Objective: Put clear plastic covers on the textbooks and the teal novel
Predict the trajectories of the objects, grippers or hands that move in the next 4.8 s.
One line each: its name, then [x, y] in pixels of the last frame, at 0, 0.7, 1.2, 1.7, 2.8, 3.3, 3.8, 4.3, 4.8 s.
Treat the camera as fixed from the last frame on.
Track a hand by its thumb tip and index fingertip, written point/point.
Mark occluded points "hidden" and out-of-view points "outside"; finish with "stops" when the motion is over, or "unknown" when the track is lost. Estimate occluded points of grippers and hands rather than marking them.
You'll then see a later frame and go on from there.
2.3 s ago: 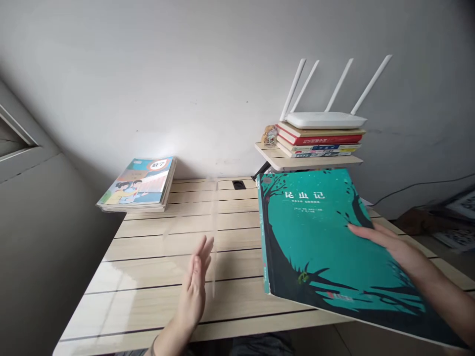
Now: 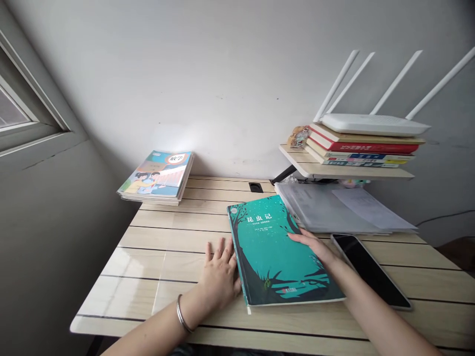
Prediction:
teal novel: [273, 247] [280, 252] [278, 252] [275, 251] [277, 243] [271, 235] [271, 237] stops
clear plastic book cover: [226, 252] [230, 252] [230, 253] [230, 252] hidden hidden [232, 235] [230, 239] [229, 239]
right hand: [288, 234]/[283, 229] [294, 240]/[289, 234] [293, 241]/[286, 235] [290, 243]/[284, 237] [294, 235]/[288, 230] [284, 225]/[280, 222] [284, 229]/[285, 227] stops

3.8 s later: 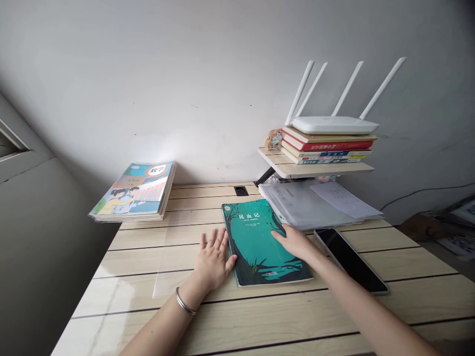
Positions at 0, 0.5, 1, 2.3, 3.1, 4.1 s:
teal novel: [259, 241] [256, 244] [258, 245] [226, 270] [227, 269] [227, 263]
clear plastic book cover: [220, 246] [218, 250] [218, 250] [223, 237] [225, 235] [220, 223]
left hand: [235, 256]/[229, 233] [233, 259]/[227, 236] [230, 260]/[225, 236] [221, 233]/[229, 226] [195, 321]/[206, 278] [186, 215]/[182, 215]
right hand: [271, 232]/[271, 229] [270, 232]/[275, 236] [271, 235]/[275, 239] [249, 342]/[244, 325] [274, 309]/[254, 290] [253, 214]/[254, 218]

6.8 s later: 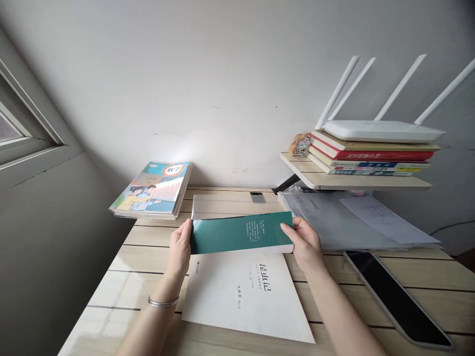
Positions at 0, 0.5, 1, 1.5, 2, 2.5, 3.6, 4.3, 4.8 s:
teal novel: [242, 273] [244, 275] [243, 279] [243, 280] [245, 284] [245, 287] [241, 279] [242, 273] [242, 272]
left hand: [190, 219]/[191, 238] [199, 225]/[194, 226] [200, 226]/[188, 211] [204, 225]/[201, 234] [204, 227]/[198, 215] [205, 231]/[198, 212] [203, 227]/[197, 214] [200, 225]/[195, 217] [200, 223]/[196, 217]
right hand: [284, 224]/[288, 231] [284, 227]/[283, 229] [281, 229]/[287, 242] [281, 229]/[285, 238] [273, 240]/[278, 246] [272, 247]/[284, 256] [270, 230]/[274, 234] [276, 224]/[279, 230] [277, 222]/[288, 218]

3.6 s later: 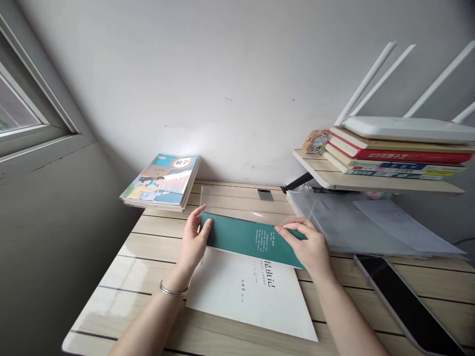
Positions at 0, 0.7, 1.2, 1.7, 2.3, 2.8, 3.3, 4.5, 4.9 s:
left hand: [211, 220]/[205, 207] [208, 217]/[203, 209] [207, 216]/[203, 209] [206, 216]/[202, 210] [207, 216]/[202, 211] [206, 217]/[202, 211] [205, 217]/[202, 211] [210, 219]/[205, 211] [210, 217]/[206, 216]
right hand: [278, 227]/[282, 232] [285, 221]/[288, 228] [286, 219]/[298, 216] [293, 221]/[287, 227] [292, 222]/[287, 225] [292, 217]/[291, 226] [295, 220]/[293, 217] [293, 219]/[295, 228] [289, 223]/[289, 229]

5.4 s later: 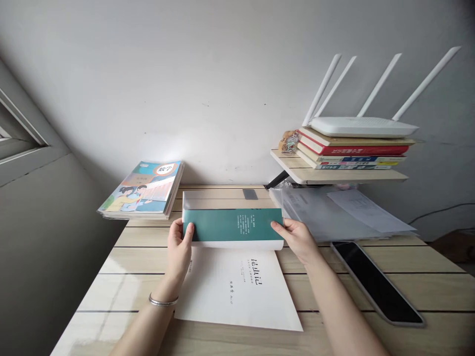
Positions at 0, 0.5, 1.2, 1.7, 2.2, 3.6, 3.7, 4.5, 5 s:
clear plastic book cover: [232, 207] [231, 206] [234, 210] [233, 208] [233, 208] [231, 208] [232, 208] [236, 211] [239, 221]
left hand: [192, 224]/[189, 222] [192, 224]/[189, 222] [190, 223]/[187, 233] [192, 224]/[190, 230] [191, 223]/[190, 232] [194, 224]/[194, 226] stops
right hand: [270, 223]/[273, 231] [268, 229]/[267, 226] [271, 224]/[275, 233] [269, 225]/[267, 223] [270, 221]/[267, 223] [269, 224]/[268, 224] [269, 224]/[267, 221] [273, 223]/[269, 220] [274, 239]/[271, 233]

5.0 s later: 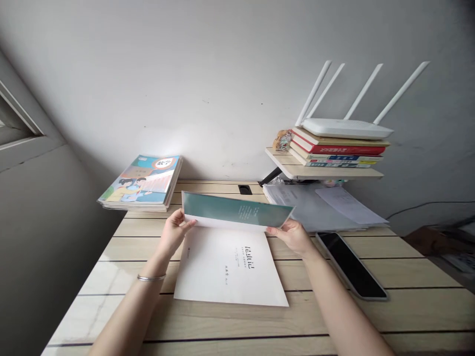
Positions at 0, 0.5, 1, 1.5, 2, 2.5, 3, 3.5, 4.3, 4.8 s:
teal novel: [229, 253] [229, 262] [230, 262] [230, 262] [227, 263] [224, 268] [226, 235] [228, 232] [232, 231] [232, 231]
clear plastic book cover: [235, 213] [229, 262] [230, 262] [230, 262] [227, 263] [224, 268] [226, 235] [226, 232] [231, 231] [231, 232]
left hand: [197, 220]/[193, 217] [167, 261]/[189, 258] [227, 295]/[231, 263] [196, 254]/[204, 244] [230, 241]/[225, 232] [231, 238]/[228, 232] [212, 217]/[207, 222] [208, 220]/[207, 221] [197, 212]/[213, 223] [204, 211]/[205, 212]
right hand: [267, 229]/[264, 223] [287, 268]/[267, 276] [228, 305]/[227, 266] [275, 281]/[274, 265] [273, 280]/[272, 267] [274, 273]/[273, 257] [251, 226]/[252, 225] [241, 214]/[244, 222] [248, 213]/[246, 212] [248, 212]/[246, 210]

